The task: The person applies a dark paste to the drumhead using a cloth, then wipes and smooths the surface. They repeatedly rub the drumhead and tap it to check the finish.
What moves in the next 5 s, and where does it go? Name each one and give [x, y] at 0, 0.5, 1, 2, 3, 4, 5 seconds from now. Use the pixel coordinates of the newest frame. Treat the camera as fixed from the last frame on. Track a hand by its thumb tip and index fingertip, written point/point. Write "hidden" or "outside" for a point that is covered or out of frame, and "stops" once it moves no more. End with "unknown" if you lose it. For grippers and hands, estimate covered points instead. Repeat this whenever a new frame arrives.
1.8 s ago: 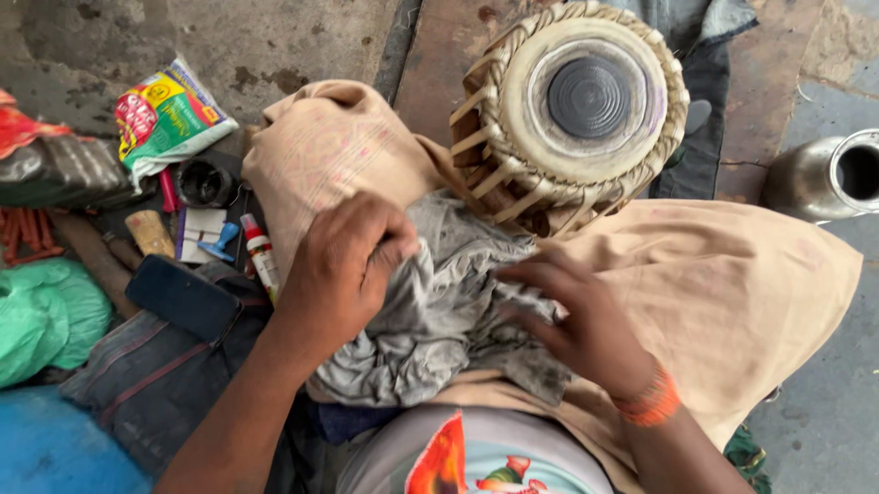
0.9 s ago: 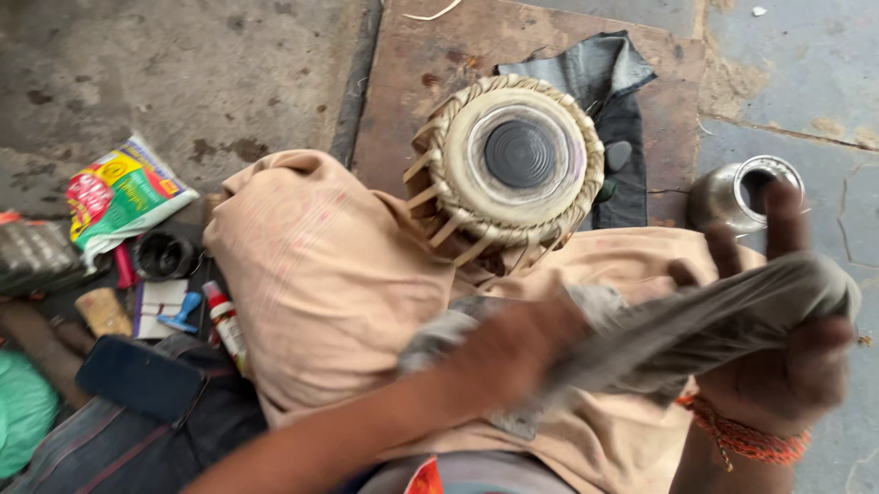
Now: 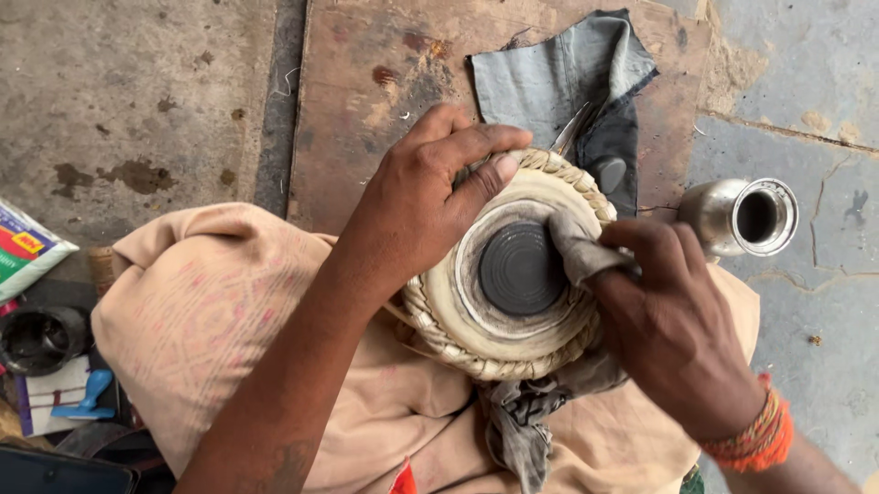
small tabla drum: [514, 268] [515, 269] [514, 267] [536, 324] [536, 324] [495, 265] [494, 267]
grey wiping rag: [563, 343] [564, 356] [557, 380] [632, 449] [629, 394] [591, 333] [580, 331]
left hand: [507, 169]/[513, 139] [507, 169]/[508, 141] [494, 170]/[482, 144] [776, 487]/[689, 447] [576, 420]/[562, 411] [478, 157]/[490, 137] [460, 158]/[476, 143]
right hand: [595, 293]/[578, 257] [589, 344]/[579, 314] [551, 405]/[546, 375] outside/[623, 432] [706, 431]/[674, 348] [581, 242]/[535, 193] [571, 366]/[553, 302]

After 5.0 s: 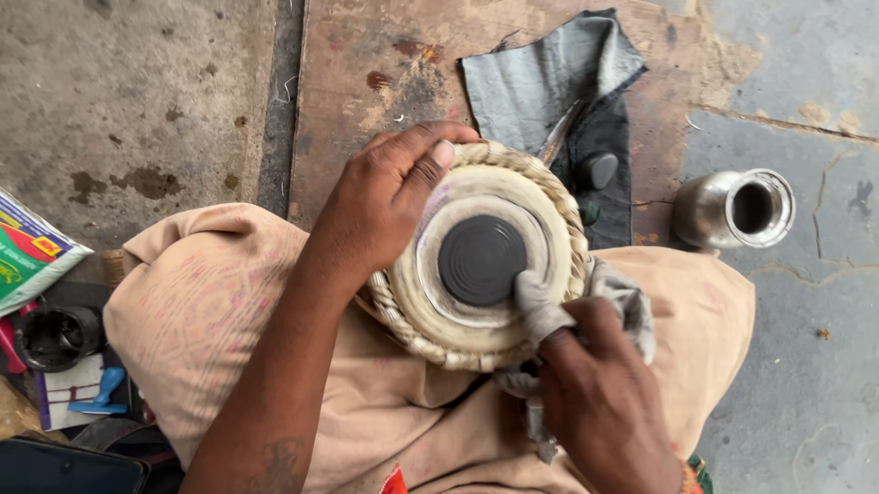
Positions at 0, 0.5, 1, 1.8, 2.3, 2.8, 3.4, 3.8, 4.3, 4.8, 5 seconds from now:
small tabla drum: [478, 258] [459, 234] [478, 255] [478, 255] [474, 232] [471, 252] [469, 250] [476, 255] [499, 325] stops
grey wiping rag: [570, 322] [572, 404] [651, 425] [634, 395] [572, 343] [566, 319] [551, 312] [548, 333] [635, 427] [599, 429] [601, 421]
left hand: [445, 155]/[462, 141] [393, 182]/[386, 130] [617, 452]/[615, 407] [570, 440]/[541, 407] [392, 157]/[385, 128] [430, 161]/[446, 137] [421, 170]/[438, 147] [415, 165]/[432, 146] [605, 442]/[585, 396] [665, 388]/[583, 396] [610, 357]/[558, 376]
right hand: [563, 358]/[542, 294] [569, 468]/[531, 411] [725, 492]/[663, 430] [760, 428]/[662, 357] [613, 316]/[604, 269] [556, 252]/[534, 216] [565, 332]/[539, 270] [540, 377]/[527, 313] [683, 457]/[624, 417] outside/[586, 454] [667, 486]/[598, 429]

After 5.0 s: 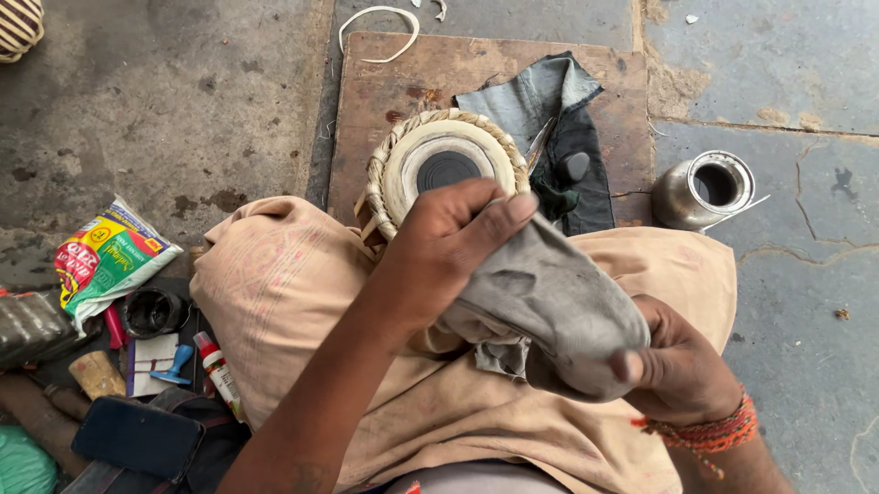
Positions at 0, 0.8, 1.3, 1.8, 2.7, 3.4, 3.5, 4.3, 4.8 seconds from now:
small tabla drum: [442, 167] [456, 203] [452, 206] [451, 202] [446, 204] [450, 195] [462, 196] [454, 190] [446, 192]
grey wiping rag: [552, 305] [537, 303] [519, 269] [513, 259] [488, 280] [491, 300] [499, 299] [589, 329] [543, 396]
left hand: [531, 222]/[509, 262] [397, 157]/[403, 138] [421, 160]/[427, 142] [412, 154]/[420, 143] [419, 147]/[427, 137] [404, 151]/[403, 144] [404, 151]/[404, 145] [389, 176]/[378, 173] [402, 187]/[368, 133]
right hand: [619, 363]/[568, 341] [588, 286]/[564, 252] [523, 214]/[514, 194] [540, 269]/[524, 239] [508, 232]/[493, 214] [482, 217]/[471, 204] [503, 209]/[494, 197] [647, 334]/[623, 314] [556, 364]/[542, 308]

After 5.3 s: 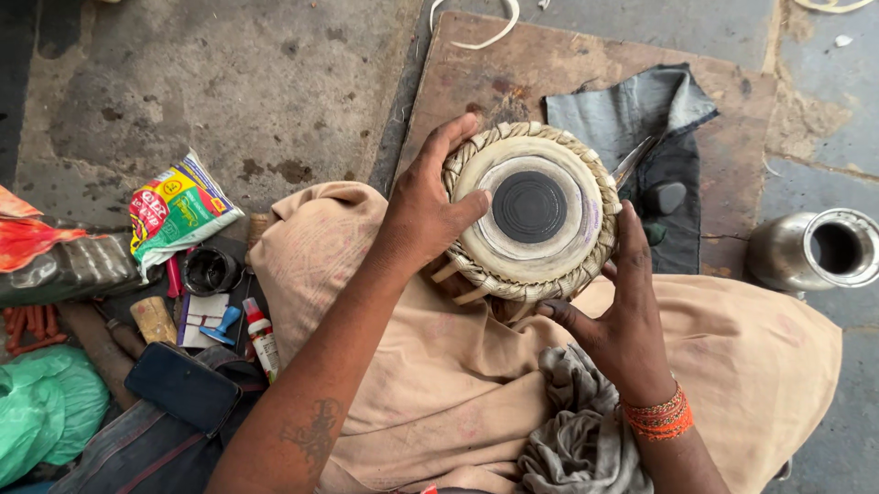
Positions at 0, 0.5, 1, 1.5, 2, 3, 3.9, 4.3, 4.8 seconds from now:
small tabla drum: [525, 214] [523, 220] [521, 223] [521, 226] [522, 230] [527, 220] [522, 225] stops
left hand: [482, 197]/[465, 115] [484, 194]/[467, 102] [494, 189]/[477, 83] [504, 189]/[503, 69] [554, 201]/[564, 149] [480, 208]/[465, 128] [489, 194]/[475, 93] [499, 193]/[493, 83] [549, 206]/[571, 141]
right hand: [547, 309]/[638, 210] [541, 311]/[627, 211] [539, 315]/[623, 214] [537, 320]/[625, 218] [563, 312]/[628, 206] [561, 302]/[625, 208] [558, 310]/[620, 210] [558, 316]/[623, 215] [567, 309]/[623, 215]

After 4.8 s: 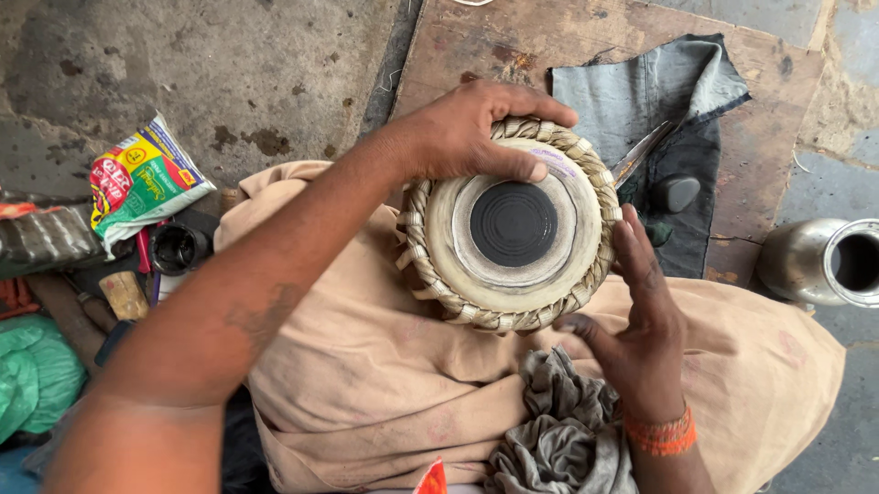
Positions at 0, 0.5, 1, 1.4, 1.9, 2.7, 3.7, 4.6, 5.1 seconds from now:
left hand: [541, 201]/[573, 125] [470, 191]/[456, 116] [476, 184]/[459, 83] [484, 179]/[471, 64] [502, 168]/[502, 40] [478, 173]/[471, 112] [488, 195]/[470, 88] [492, 182]/[478, 80] [480, 193]/[470, 89]
right hand: [554, 315]/[625, 215] [562, 298]/[639, 199] [546, 309]/[627, 203] [544, 317]/[626, 206] [542, 321]/[622, 213] [596, 269]/[644, 192] [588, 294]/[640, 193] stops

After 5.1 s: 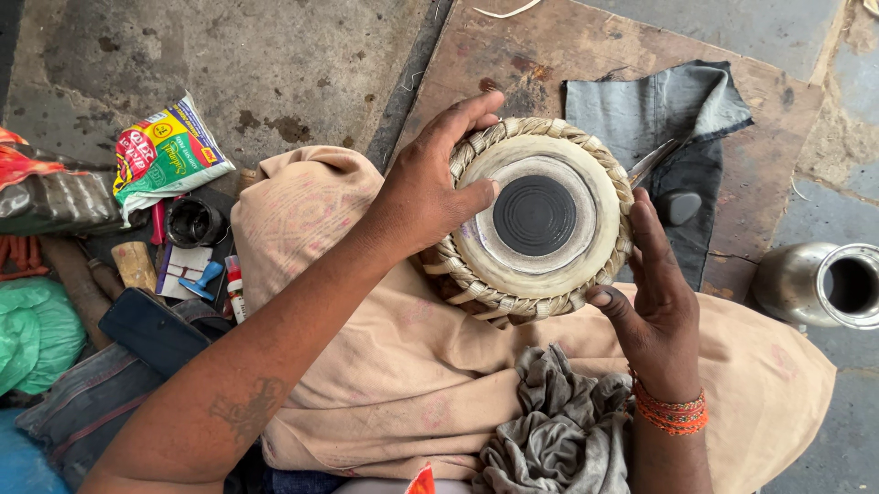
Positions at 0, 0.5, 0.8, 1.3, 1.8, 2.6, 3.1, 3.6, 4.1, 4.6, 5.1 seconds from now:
small tabla drum: [529, 221] [528, 222] [529, 223] [528, 227] [526, 231] [538, 223] [538, 228] [536, 228] [535, 230] [534, 233] [542, 234]
left hand: [493, 191]/[494, 93] [500, 187]/[499, 80] [505, 183]/[508, 73] [527, 180]/[559, 51] [567, 183]/[579, 138] [484, 183]/[474, 133] [501, 194]/[502, 109] [508, 193]/[510, 102] [513, 189]/[521, 89] [526, 184]/[555, 70] [574, 187]/[587, 133]
right hand: [583, 293]/[641, 201] [585, 297]/[641, 205] [584, 298]/[641, 207] [580, 306]/[638, 211] [596, 281]/[642, 209] [627, 220]/[641, 164] [626, 225]/[641, 171] [623, 226]/[638, 174] [621, 228]/[638, 174] [618, 234]/[637, 179] [643, 206]/[656, 160]

